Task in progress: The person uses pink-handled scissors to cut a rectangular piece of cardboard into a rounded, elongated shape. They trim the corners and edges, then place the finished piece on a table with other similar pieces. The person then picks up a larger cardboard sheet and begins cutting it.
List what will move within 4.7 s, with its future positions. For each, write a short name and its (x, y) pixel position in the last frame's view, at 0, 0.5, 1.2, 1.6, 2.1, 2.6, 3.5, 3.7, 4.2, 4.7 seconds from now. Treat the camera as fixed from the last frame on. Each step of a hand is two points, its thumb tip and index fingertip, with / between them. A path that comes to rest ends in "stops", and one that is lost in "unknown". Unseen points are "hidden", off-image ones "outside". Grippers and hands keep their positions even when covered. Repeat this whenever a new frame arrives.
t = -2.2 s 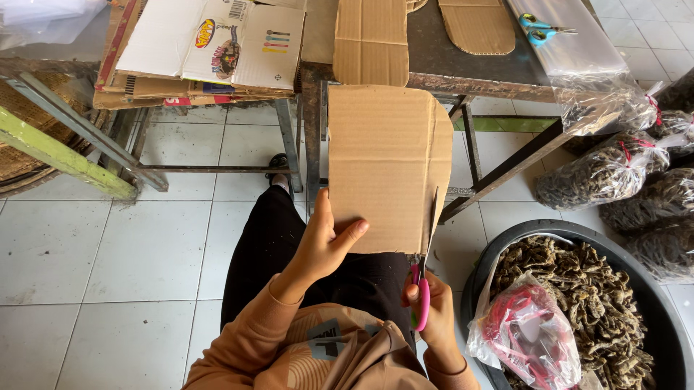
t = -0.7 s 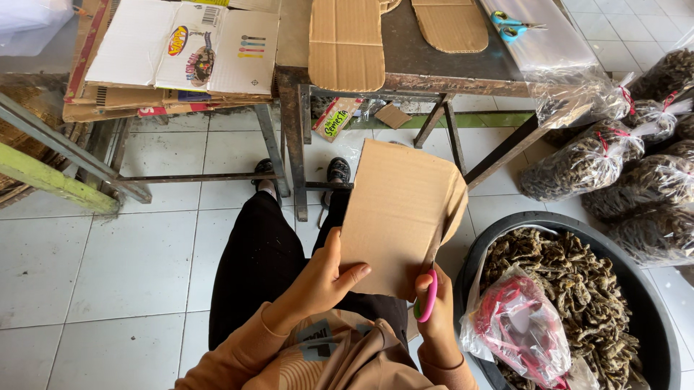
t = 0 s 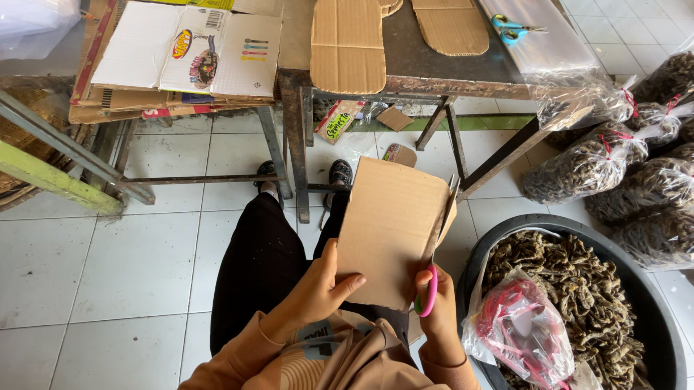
pink-handled scissors: (433, 255) (442, 246) (394, 254) (397, 256) (414, 252) (409, 256) (479, 236) (464, 237) (424, 246) (427, 251)
small brown cardboard piece: (393, 232) (378, 225) (329, 188) (335, 195) (340, 182) (346, 169) (395, 211) (387, 202) (358, 184) (352, 192)
left hand: (364, 276)/(353, 248) (356, 260)/(350, 234) (362, 244)/(330, 224) (369, 252)/(341, 233) (365, 252)/(338, 219) (347, 239)/(324, 191) (327, 238)/(339, 210) (373, 286)/(386, 236) (366, 222)/(361, 230) (351, 232)/(354, 223)
right hand: (427, 276)/(419, 287) (434, 262)/(422, 271) (384, 277)/(371, 261) (389, 280)/(376, 270) (407, 285)/(394, 268) (399, 280)/(395, 282) (442, 241)/(450, 236) (425, 239)/(431, 234) (413, 278)/(401, 260) (424, 288)/(404, 268)

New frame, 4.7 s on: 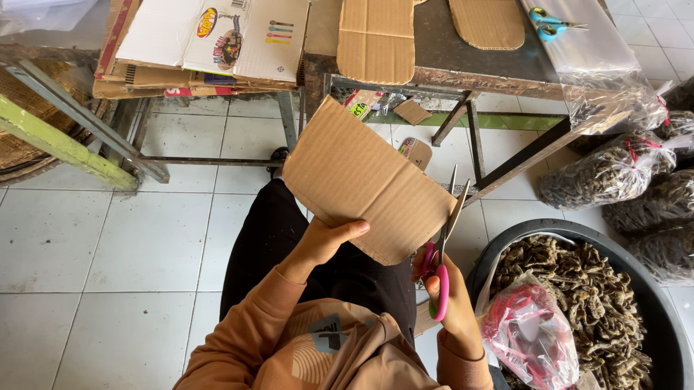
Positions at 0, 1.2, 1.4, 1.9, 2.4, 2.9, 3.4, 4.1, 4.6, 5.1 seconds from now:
pink-handled scissors: (441, 249) (416, 259) (421, 251) (415, 258) (428, 248) (425, 255) (439, 251) (444, 249) (484, 238) (448, 236)
small brown cardboard piece: (368, 184) (354, 168) (372, 157) (379, 163) (383, 192) (394, 224) (397, 228) (362, 211) (396, 220) (377, 194)
left hand: (363, 225)/(368, 216) (335, 217)/(350, 175) (348, 201)/(359, 165) (342, 157)/(343, 156) (345, 173)/(347, 171) (355, 201)/(351, 196) (359, 206)/(356, 200) (355, 178)/(351, 174) (327, 154)/(334, 142) (376, 221)/(378, 217)
right hand: (437, 286)/(415, 264) (409, 290)/(403, 275) (400, 272)/(402, 276) (398, 267)/(401, 281) (427, 272)/(401, 261) (409, 272)/(405, 254) (424, 277)/(419, 270) (428, 278)/(419, 275) (444, 241)/(449, 235) (421, 245)/(419, 251)

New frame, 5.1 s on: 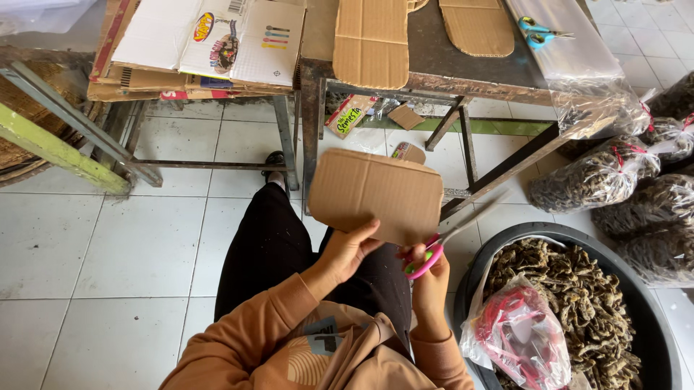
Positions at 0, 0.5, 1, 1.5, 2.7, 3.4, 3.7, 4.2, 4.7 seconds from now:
pink-handled scissors: (445, 238) (428, 246) (439, 241) (411, 249) (424, 252) (427, 263) (428, 245) (394, 256) (397, 259)
small brown cardboard piece: (375, 196) (369, 195) (361, 193) (352, 192) (357, 196) (375, 203) (349, 181) (327, 176) (337, 179)
left hand: (374, 223)/(376, 219) (362, 223)/(363, 219) (365, 221)/(366, 216) (366, 226)/(364, 218) (365, 231)/(367, 225) (372, 239)/(372, 231) (327, 200)/(334, 200) (298, 186)/(294, 175) (310, 189)/(301, 179)
right hand: (418, 247)/(416, 252) (412, 265)/(408, 259) (433, 259)/(413, 259) (397, 272)/(390, 267) (400, 271)/(410, 281) (422, 268)/(409, 274) (414, 262)/(403, 253) (373, 279)/(393, 271) (379, 278)/(396, 283)

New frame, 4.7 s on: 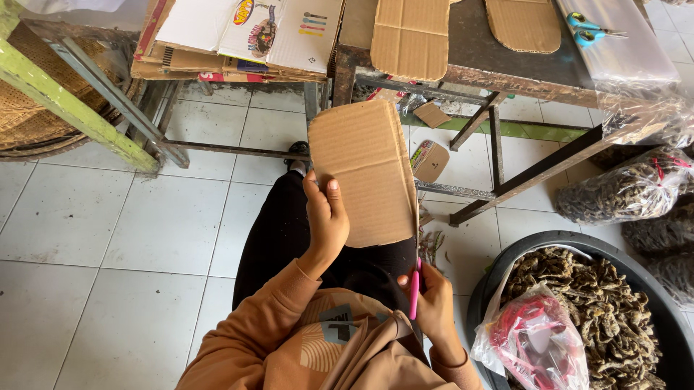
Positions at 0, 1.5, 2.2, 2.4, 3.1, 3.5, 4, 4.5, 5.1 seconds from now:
pink-handled scissors: (418, 258) (434, 261) (441, 261) (448, 266) (461, 260) (464, 253) (434, 259) (467, 257) (483, 253)
small brown cardboard piece: (363, 173) (397, 210) (410, 218) (417, 227) (421, 236) (422, 237) (380, 184) (384, 191) (428, 230)
left hand: (336, 182)/(328, 171) (368, 208)/(359, 184) (377, 218)/(368, 193) (382, 224)/(374, 198) (384, 229)/(379, 204) (386, 228)/(385, 207) (349, 197)/(339, 180) (352, 192)/(353, 187) (402, 222)/(399, 204)
right hand: (398, 276)/(415, 282) (409, 276)/(423, 279) (421, 273)/(422, 276) (429, 275)/(427, 274) (447, 281)/(439, 277) (449, 267)/(442, 281) (412, 281)/(421, 268) (441, 268)/(437, 262) (442, 261)/(451, 255)

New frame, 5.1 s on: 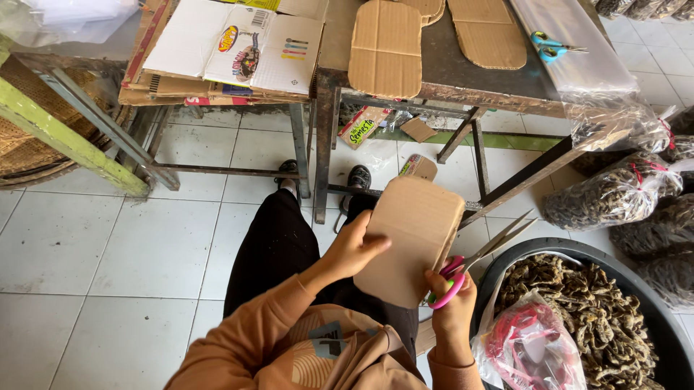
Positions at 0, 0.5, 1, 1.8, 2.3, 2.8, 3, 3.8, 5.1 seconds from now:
pink-handled scissors: (468, 262) (473, 255) (421, 258) (413, 257) (468, 259) (536, 321) (533, 316) (374, 290) (357, 254)
small brown cardboard piece: (409, 242) (388, 33) (356, 61) stops
flattened white and yellow printed cardboard box: (235, 41) (235, 41) (235, 49) (205, 55) (225, 81) (354, 227) (329, 250) (342, 232) (339, 226)
left hand: (387, 235)/(384, 217) (364, 5)/(359, 14) (221, 68)/(174, 83) (158, 16)/(153, 21) outside (232, 224)/(246, 225) (229, 237)/(237, 236) (248, 218)/(248, 209) (250, 225)/(248, 214)
right hand: (430, 272)/(439, 265) (437, 262)/(439, 262) (389, 273)/(394, 270) (380, 275)/(386, 271) (433, 266)/(437, 264) (514, 313)/(517, 317) (509, 312)/(496, 315) (387, 297)/(372, 325) (362, 254)/(354, 281)

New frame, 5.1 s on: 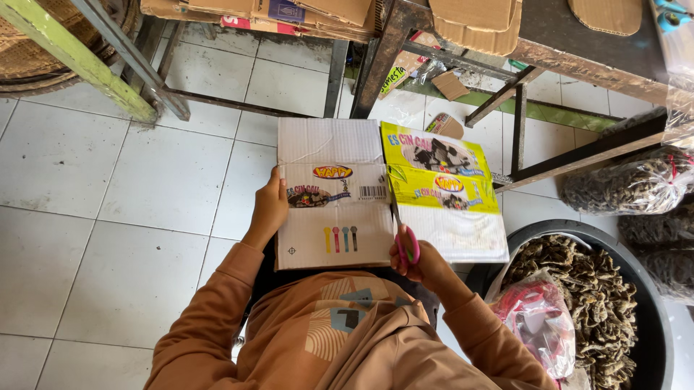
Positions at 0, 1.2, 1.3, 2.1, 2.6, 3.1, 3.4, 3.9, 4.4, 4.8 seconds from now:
pink-handled scissors: (400, 225) (401, 207) (401, 207) (447, 213) (436, 214) (431, 205) (353, 244) (308, 246) (283, 235) (283, 236)
flattened white and yellow printed cardboard box: (388, 195) (394, 198) (395, 198) (406, 202) (402, 200) (354, 197) (334, 187) (332, 190) stops
left hand: (284, 181)/(280, 167) (288, 183)/(283, 169) (289, 181)/(282, 167) (405, 225)/(385, 162) (398, 189)/(402, 162) (196, 147)/(174, 134) (181, 149)/(180, 144) (159, 159)/(158, 158) (155, 182)/(154, 182) (156, 184)/(156, 180)
right hand: (408, 227)/(393, 253) (406, 207)/(395, 232) (401, 206)/(394, 231) (467, 229)/(437, 239) (453, 225)/(425, 235) (441, 216)/(411, 224) (384, 244)/(347, 289) (325, 246)/(296, 291) (280, 236)/(268, 271) (281, 241)/(271, 271)

